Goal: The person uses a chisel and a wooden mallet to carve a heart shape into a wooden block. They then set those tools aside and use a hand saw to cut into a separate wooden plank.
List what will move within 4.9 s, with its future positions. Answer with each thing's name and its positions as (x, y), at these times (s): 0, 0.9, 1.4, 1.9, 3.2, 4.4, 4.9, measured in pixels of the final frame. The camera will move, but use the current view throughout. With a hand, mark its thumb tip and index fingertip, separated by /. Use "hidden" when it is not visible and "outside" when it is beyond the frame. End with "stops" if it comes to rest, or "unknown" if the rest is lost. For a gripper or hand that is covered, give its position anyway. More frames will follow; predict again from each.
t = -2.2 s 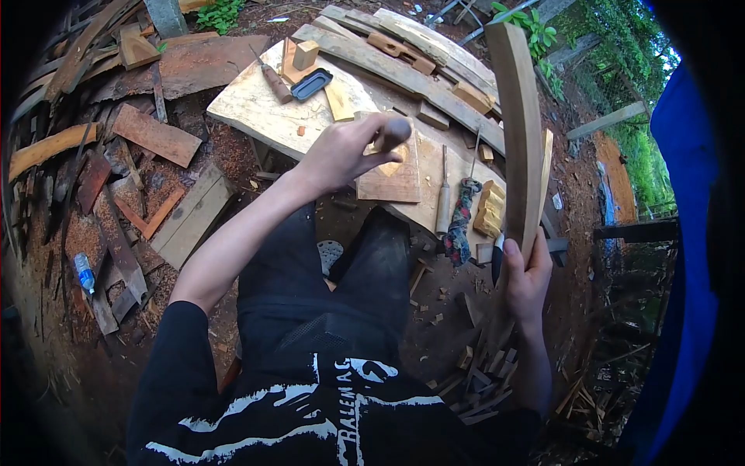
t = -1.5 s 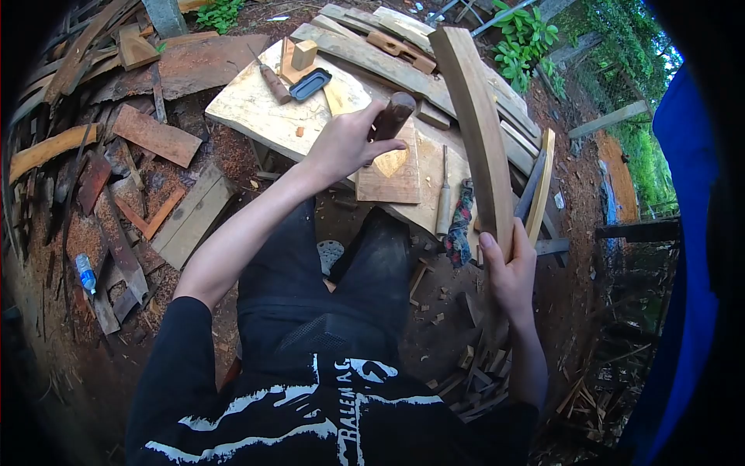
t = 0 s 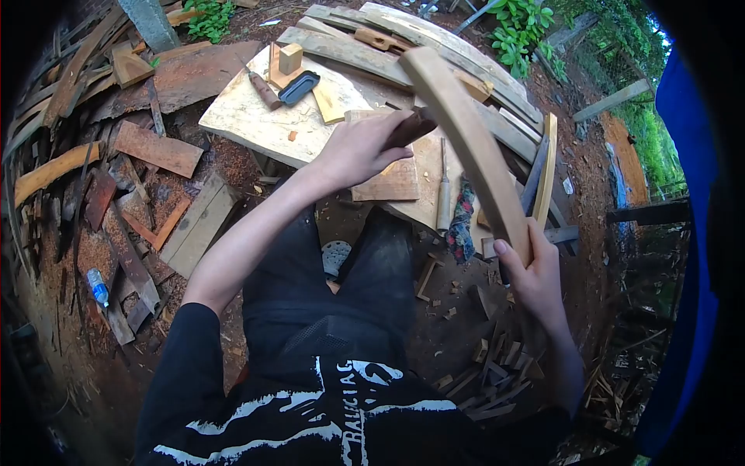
chisel with dark brown handle: (402, 133) (375, 115) (378, 119) (390, 114) (378, 108) (362, 105) (356, 105)
long wooden stick mallet: (489, 181) (492, 179) (461, 170) (493, 161) (505, 144) (482, 172) (478, 171)
left hand: (415, 155)/(402, 121) (399, 132)/(371, 106) (404, 132)/(381, 105) (400, 128)/(385, 101) (392, 121)/(373, 99) (385, 111)/(352, 92) (377, 108)/(345, 93)
right hand: (495, 245)/(510, 233) (490, 239)/(494, 231) (485, 227)/(495, 212) (496, 235)/(507, 221) (501, 214)/(513, 197) (486, 225)/(494, 220) (485, 222)/(489, 214)

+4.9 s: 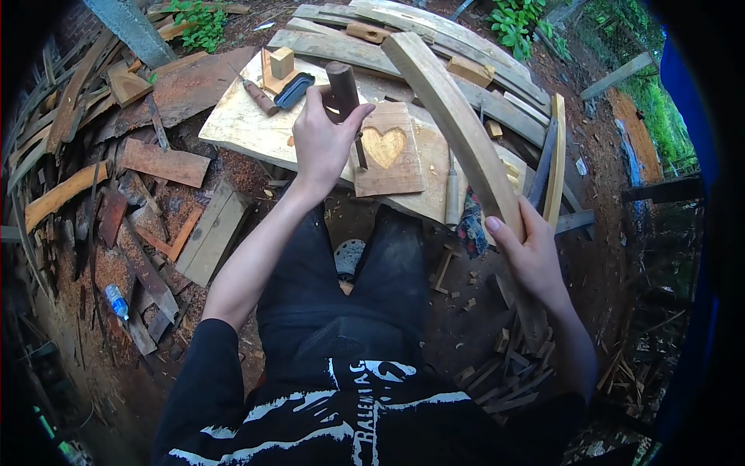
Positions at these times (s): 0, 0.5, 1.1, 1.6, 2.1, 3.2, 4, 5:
chisel with dark brown handle: (348, 105) (351, 105) (364, 117) (243, 167) (274, 249) (362, 123) (378, 116) (381, 136)
long wooden stick mallet: (481, 163) (495, 152) (453, 150) (473, 246) (447, 257) (450, 250) stops
left hand: (370, 106)/(335, 94) (376, 108)/(337, 94) (391, 115)/(353, 102) (224, 158)/(211, 158) (253, 208)/(269, 213) (359, 119)/(336, 98) (400, 118)/(371, 97) (401, 134)/(375, 126)
right hand: (490, 219)/(496, 208) (492, 215)/(501, 203) (479, 213)/(508, 199) (461, 284)/(468, 283) (431, 287)/(442, 286) (434, 281)/(442, 280) stops

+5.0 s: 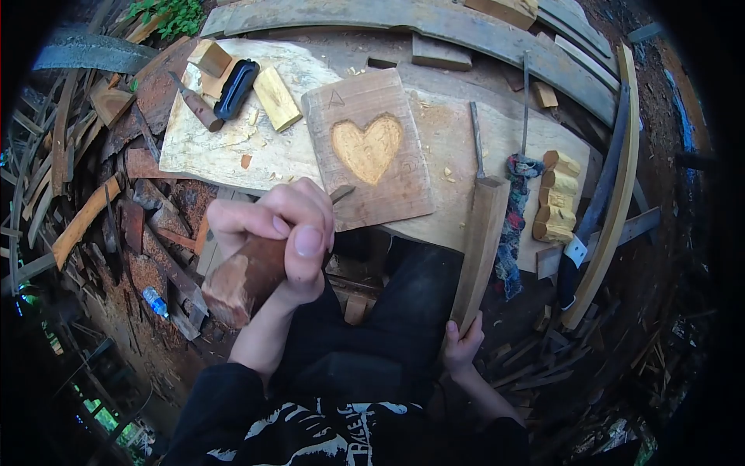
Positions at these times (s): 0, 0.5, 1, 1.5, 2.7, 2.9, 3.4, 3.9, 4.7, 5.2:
chisel with dark brown handle: (270, 256) (285, 254) (290, 252) (304, 248) (440, 233) (429, 267) (326, 322) (296, 251) (272, 228) (268, 235)
long wooden stick mallet: (476, 270) (475, 271) (475, 271) (476, 271) (590, 382) (600, 414) (469, 337) (426, 320) (413, 305) (413, 302)
left hand: (316, 233)/(265, 222) (321, 248)/(287, 225) (334, 247)/(292, 220) (347, 249)/(301, 219) (473, 263)/(451, 229) (454, 286)/(426, 271) (355, 329)/(347, 326) (313, 247)/(304, 226) (295, 223)/(298, 166) (290, 228)/(290, 174)
right hand: (447, 322)/(460, 313) (448, 322)/(460, 313) (449, 322)/(460, 313) (449, 321)/(460, 311) (500, 448)/(542, 408) (520, 455)/(550, 418) (453, 369)/(471, 363) (418, 359)/(443, 353) (411, 350)/(436, 343) (412, 349)/(437, 341)

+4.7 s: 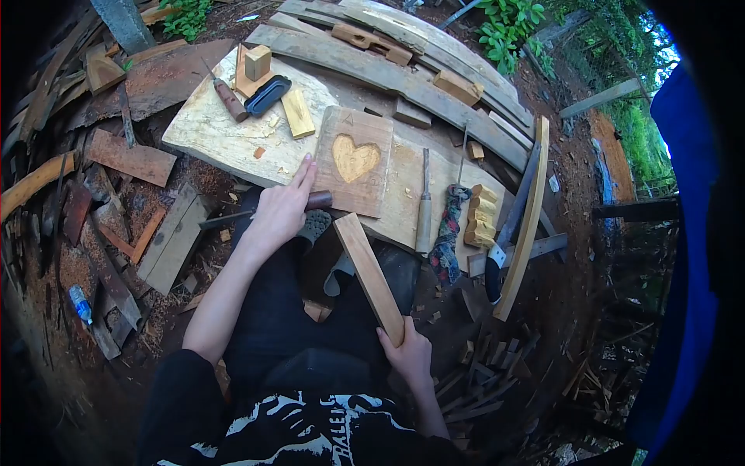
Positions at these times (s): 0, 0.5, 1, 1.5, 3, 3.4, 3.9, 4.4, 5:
chisel with dark brown handle: (274, 210) (267, 217) (287, 216) (293, 231) (311, 196) (325, 181) (314, 144) (310, 135) (310, 135)
long wooden stick mallet: (378, 291) (377, 288) (376, 287) (376, 286) (379, 278) (387, 279) (390, 278) (427, 187) (424, 182)
left hand: (293, 210)/(312, 163) (286, 215)/(304, 167) (294, 238)/(318, 222) (303, 265)/(320, 255) (300, 229)/(308, 223) (305, 203)/(317, 200) (304, 158)/(313, 154) (290, 149)/(298, 135) (292, 149)/(293, 138)
right hand: (379, 330)/(399, 324) (379, 330)/(399, 324) (379, 327)/(399, 324) (378, 327)/(398, 322) (383, 326)/(402, 321) (389, 331)/(406, 325) (389, 328)/(407, 322) (417, 228)/(442, 222) (449, 183)/(472, 185)

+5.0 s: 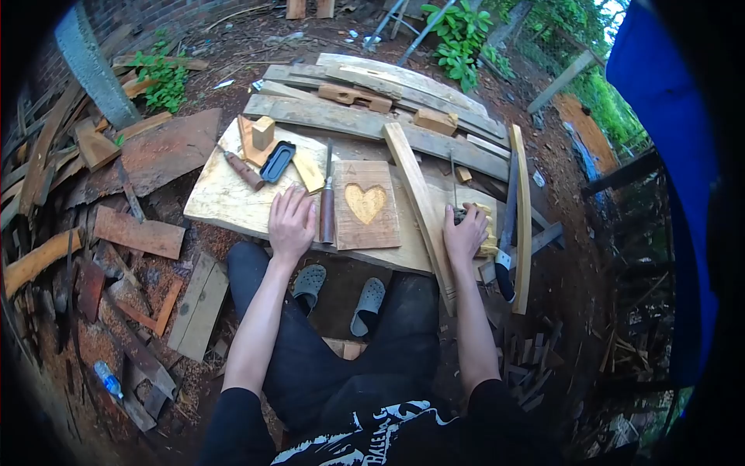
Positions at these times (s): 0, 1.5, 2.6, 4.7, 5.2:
long wooden stick mallet: (424, 210) (424, 210) (424, 210) (419, 200) (379, 223)
wooden block with carved heart: (365, 204) (365, 204) (364, 239) (438, 244) (438, 244)
metal file with cloth-wrapped handle: (459, 214) (409, 286) (447, 287) (447, 232) (432, 243)
left hand: (312, 208)/(311, 198) (343, 221)/(334, 200) (335, 273)/(363, 259) unknown
right hand: (449, 209)/(468, 205) (406, 293)/(411, 286) (442, 294)/(448, 280) (425, 243)/(450, 232) (425, 250)/(434, 229)

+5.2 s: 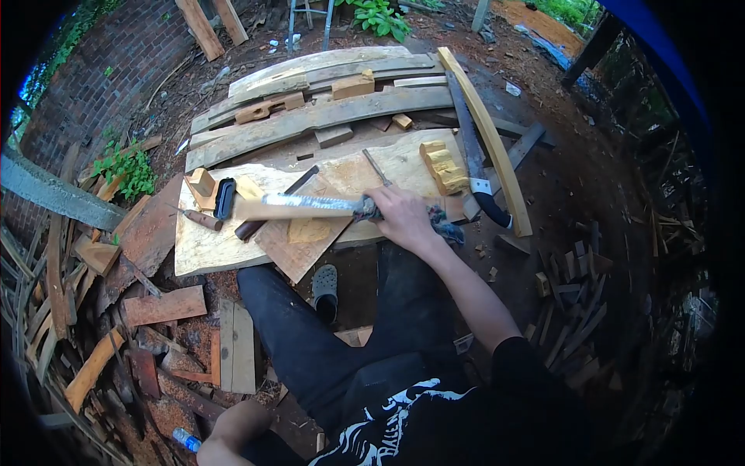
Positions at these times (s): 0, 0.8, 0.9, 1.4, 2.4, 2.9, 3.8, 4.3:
metal file with cloth-wrapped handle: (367, 209) (424, 157) (440, 157) (423, 173) stops
hand saw with black handle: (474, 157) (474, 157) (474, 157) (473, 158) (440, 194) (429, 218) (424, 208) (417, 192)
left hand: outside (353, 213)/(340, 188) (369, 211)/(356, 182) (371, 197)/(349, 181) (381, 193)/(358, 178) stops
right hand: (375, 216)/(371, 192) (407, 167)/(422, 152) (428, 165)/(445, 151) (476, 193)/(499, 190) (466, 242)/(458, 257) (454, 265)/(449, 281) (443, 252)/(441, 270) (436, 236)/(435, 255)

